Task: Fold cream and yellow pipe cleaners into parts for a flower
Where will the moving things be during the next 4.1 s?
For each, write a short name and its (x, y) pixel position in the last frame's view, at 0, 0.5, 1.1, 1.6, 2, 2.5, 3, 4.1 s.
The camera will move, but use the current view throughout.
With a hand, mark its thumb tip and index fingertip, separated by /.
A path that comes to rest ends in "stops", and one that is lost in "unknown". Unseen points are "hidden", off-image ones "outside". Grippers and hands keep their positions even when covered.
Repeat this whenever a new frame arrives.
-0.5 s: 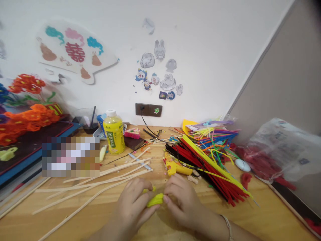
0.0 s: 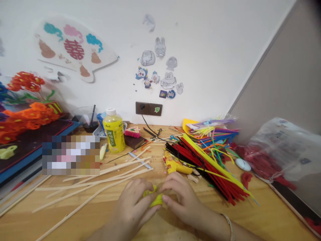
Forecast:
right hand: (163, 197)/(160, 195) (164, 204)/(160, 200) (167, 200)/(161, 200) (167, 201)/(163, 195) (167, 199)/(164, 192) (168, 202)/(164, 195) (166, 193)/(165, 196) (167, 200)/(162, 198)

